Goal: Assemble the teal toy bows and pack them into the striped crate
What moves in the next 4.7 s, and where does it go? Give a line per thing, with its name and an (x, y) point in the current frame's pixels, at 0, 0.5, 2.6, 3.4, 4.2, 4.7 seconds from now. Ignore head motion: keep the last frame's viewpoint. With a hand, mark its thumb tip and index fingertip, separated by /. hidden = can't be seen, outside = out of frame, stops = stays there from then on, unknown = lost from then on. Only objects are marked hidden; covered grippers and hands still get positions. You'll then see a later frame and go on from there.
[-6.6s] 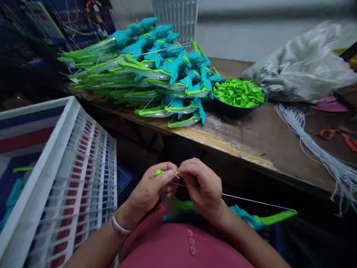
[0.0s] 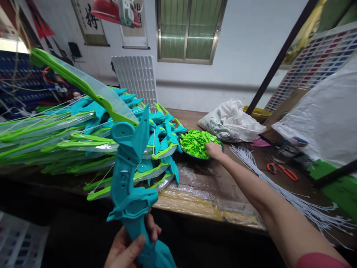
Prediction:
teal and green toy bow: (133, 205) (136, 202) (143, 200) (158, 237) outside outside
small green plastic cap: hidden (185, 162) (134, 203) hidden hidden hidden
small green plastic cap: hidden hidden hidden (185, 231) outside outside
left hand: (141, 228)/(147, 214) (130, 220)/(142, 221) (140, 191)/(153, 183) (163, 232)/(181, 245) outside outside
right hand: (203, 149)/(205, 148) (185, 162)/(184, 156) (204, 145)/(205, 143) (193, 233)/(180, 227) outside outside

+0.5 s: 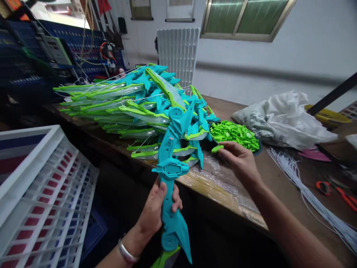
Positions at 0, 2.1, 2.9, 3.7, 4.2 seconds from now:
teal and green toy bow: (171, 169) (178, 169) (183, 203) (170, 255) (170, 251)
small green plastic cap: (217, 149) (171, 168) hidden hidden hidden
small green plastic cap: hidden hidden (215, 205) (176, 256) (171, 253)
left hand: (166, 181)/(174, 186) (177, 161)/(186, 158) (189, 201)/(203, 216) (177, 243)/(175, 266) (167, 267)/(163, 261)
right hand: (218, 149)/(217, 144) (236, 139)/(238, 138) (222, 210)/(212, 201) (178, 252)/(177, 253) (173, 247)/(174, 252)

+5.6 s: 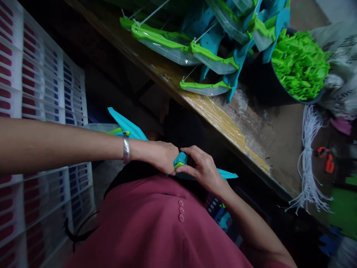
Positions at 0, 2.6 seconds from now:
right hand: (176, 171)/(179, 151) (273, 148)/(265, 153)

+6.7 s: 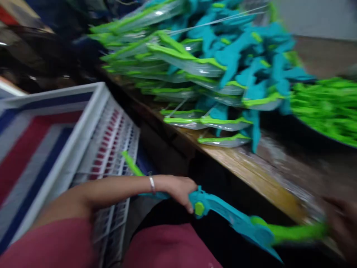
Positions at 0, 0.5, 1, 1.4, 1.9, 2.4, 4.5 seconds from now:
teal and green toy bow: (199, 203) (197, 207) (210, 246) (205, 267) (203, 239) (196, 227) (174, 228)
small green plastic cap: (199, 209) (196, 212) (208, 256) hidden hidden hidden hidden
left hand: (189, 215)/(187, 204) (147, 159)/(131, 146) (158, 155)/(154, 155) (169, 179)/(170, 183) (172, 166)/(170, 174) (174, 164)/(172, 169) (169, 180)/(165, 174)

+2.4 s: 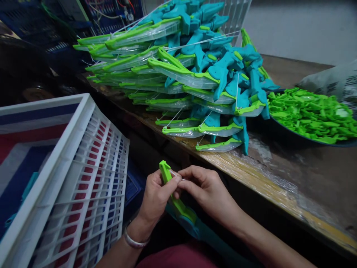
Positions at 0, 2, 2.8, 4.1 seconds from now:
teal and green toy bow: (215, 243) (195, 250) (186, 231) (193, 240)
white bowstring: (176, 175) hidden (188, 177) (194, 189)
left hand: (180, 175)/(178, 180) (179, 194)/(173, 188) (172, 178)/(171, 160) (181, 169)/(181, 177)
right hand: (177, 181)/(174, 182) (160, 192)/(161, 193) (197, 170)/(194, 180) (193, 173)/(186, 178)

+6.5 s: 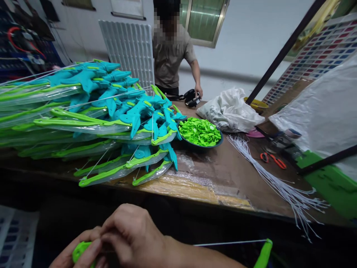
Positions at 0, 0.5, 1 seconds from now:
white bowstring: (215, 243) (212, 244) (206, 244)
right hand: (101, 238)/(101, 239) (97, 241)/(99, 241) (101, 247)/(102, 246)

